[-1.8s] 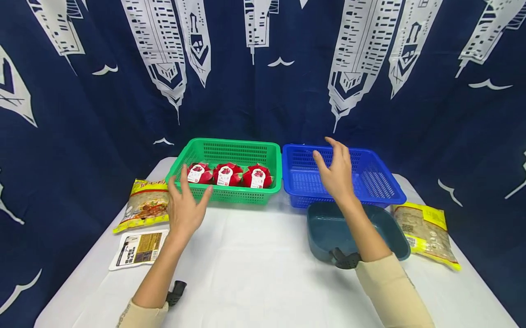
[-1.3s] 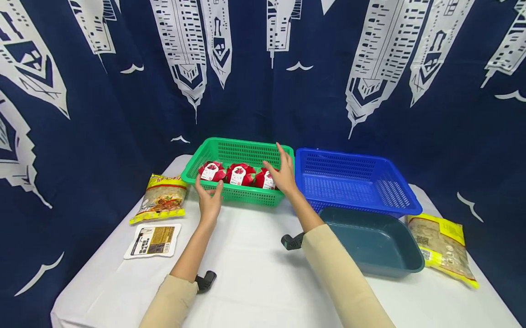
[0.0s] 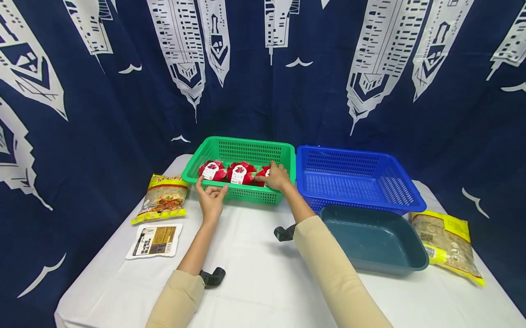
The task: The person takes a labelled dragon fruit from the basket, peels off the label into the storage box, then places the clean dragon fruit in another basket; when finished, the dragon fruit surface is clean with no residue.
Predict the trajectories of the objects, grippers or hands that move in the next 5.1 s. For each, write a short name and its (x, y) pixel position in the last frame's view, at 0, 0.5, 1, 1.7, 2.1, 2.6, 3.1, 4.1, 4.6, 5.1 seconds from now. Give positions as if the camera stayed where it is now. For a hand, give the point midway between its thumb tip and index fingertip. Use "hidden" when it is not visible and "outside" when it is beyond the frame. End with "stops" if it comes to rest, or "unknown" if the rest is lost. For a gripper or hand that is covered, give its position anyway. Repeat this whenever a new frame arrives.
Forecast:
red dragon fruit: (265, 175) (266, 175) (272, 168) (278, 213) (275, 249) (271, 246) (271, 236) (270, 230) stops
white fruit label: hidden hidden (276, 168) (290, 222) (284, 253) (281, 251) (287, 237) (282, 229) stops
left hand: (220, 179) (220, 180) (220, 180) (221, 180) (221, 180) (221, 180) (220, 179) (280, 229) stops
right hand: (270, 168) (271, 167) (275, 158) (279, 212) (273, 248) (275, 245) (287, 235) (295, 224) (294, 225) (298, 227)

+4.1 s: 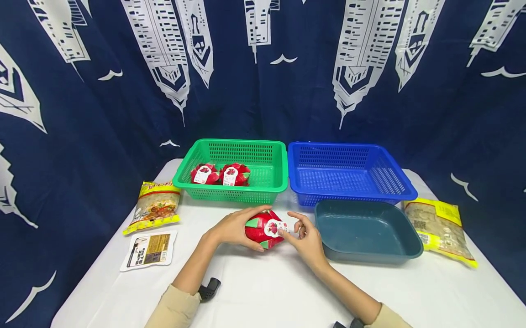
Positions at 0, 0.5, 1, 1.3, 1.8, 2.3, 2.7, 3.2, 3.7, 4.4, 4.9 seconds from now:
white fruit label: (275, 228) (275, 229) (276, 228) (276, 231) (350, 214) (346, 237) (340, 233) stops
left hand: (273, 228) (273, 228) (273, 228) (273, 228) (272, 227) (273, 227) (273, 227) (273, 227) (273, 228) (266, 227) (256, 230)
right hand: (288, 221) (288, 223) (292, 225) (295, 226) (363, 206) (352, 226) (346, 229) (346, 229) (344, 233) (403, 179) (403, 186)

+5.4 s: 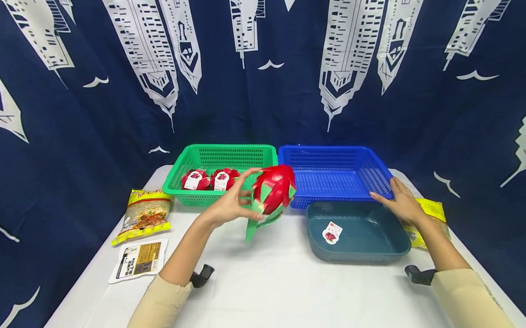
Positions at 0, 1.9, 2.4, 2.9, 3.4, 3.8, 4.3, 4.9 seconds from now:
red dragon fruit: (274, 190) hidden (349, 177) (356, 178) (351, 178) stops

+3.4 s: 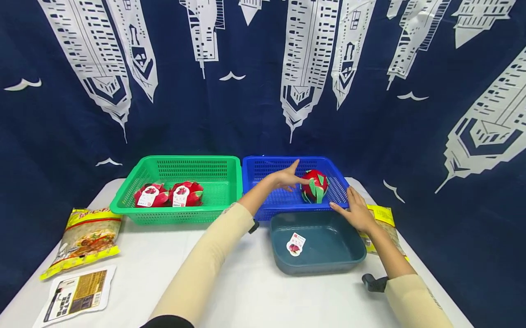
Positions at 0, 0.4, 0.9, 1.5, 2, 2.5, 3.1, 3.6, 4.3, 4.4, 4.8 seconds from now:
red dragon fruit: (186, 195) (186, 195) (186, 195) (186, 195) (180, 193) (186, 185) (215, 214) (223, 271) (212, 249) stops
white fruit label: (181, 196) (181, 196) (181, 196) (181, 196) (177, 194) (183, 184) (219, 225) (226, 278) (225, 252) (225, 251) (225, 246)
left hand: (308, 171) (238, 150) (142, 193) (150, 201) (150, 201) (149, 201) (150, 201) (151, 202) (151, 202) (151, 202) (202, 217)
right hand: (346, 196) (346, 196) (331, 191) (198, 171) (187, 187) (193, 177) (225, 212) (230, 265) (236, 239) (237, 239) (234, 234)

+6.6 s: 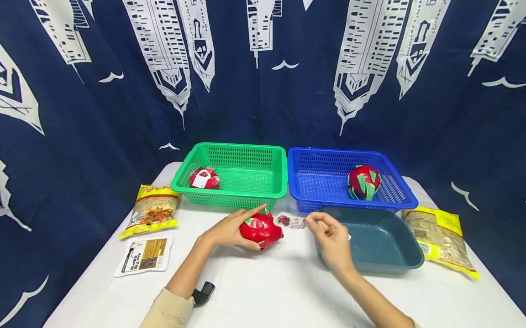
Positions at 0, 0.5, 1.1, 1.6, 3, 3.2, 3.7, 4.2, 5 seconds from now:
red dragon fruit: (261, 231) (261, 230) (261, 230) (260, 230) (266, 237) (276, 226) (336, 139) (335, 173) (329, 178)
white fruit label: (290, 221) (360, 241) (356, 242) stops
left hand: (268, 227) (268, 227) (268, 226) (268, 225) (266, 233) (277, 222) (335, 142) (340, 168) (333, 174)
right hand: (314, 221) (371, 230) (363, 234) (361, 238) (396, 188) (399, 190) stops

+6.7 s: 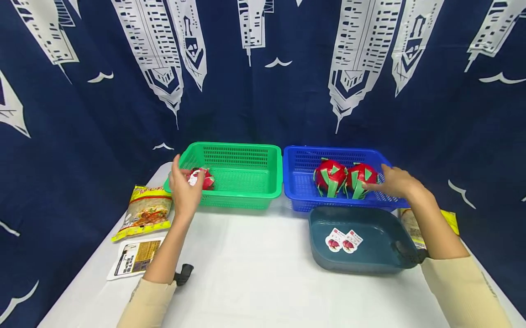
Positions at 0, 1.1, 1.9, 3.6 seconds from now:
red dragon fruit: (201, 179) (192, 179) (209, 151) (244, 241)
left hand: (199, 162) (193, 188) stops

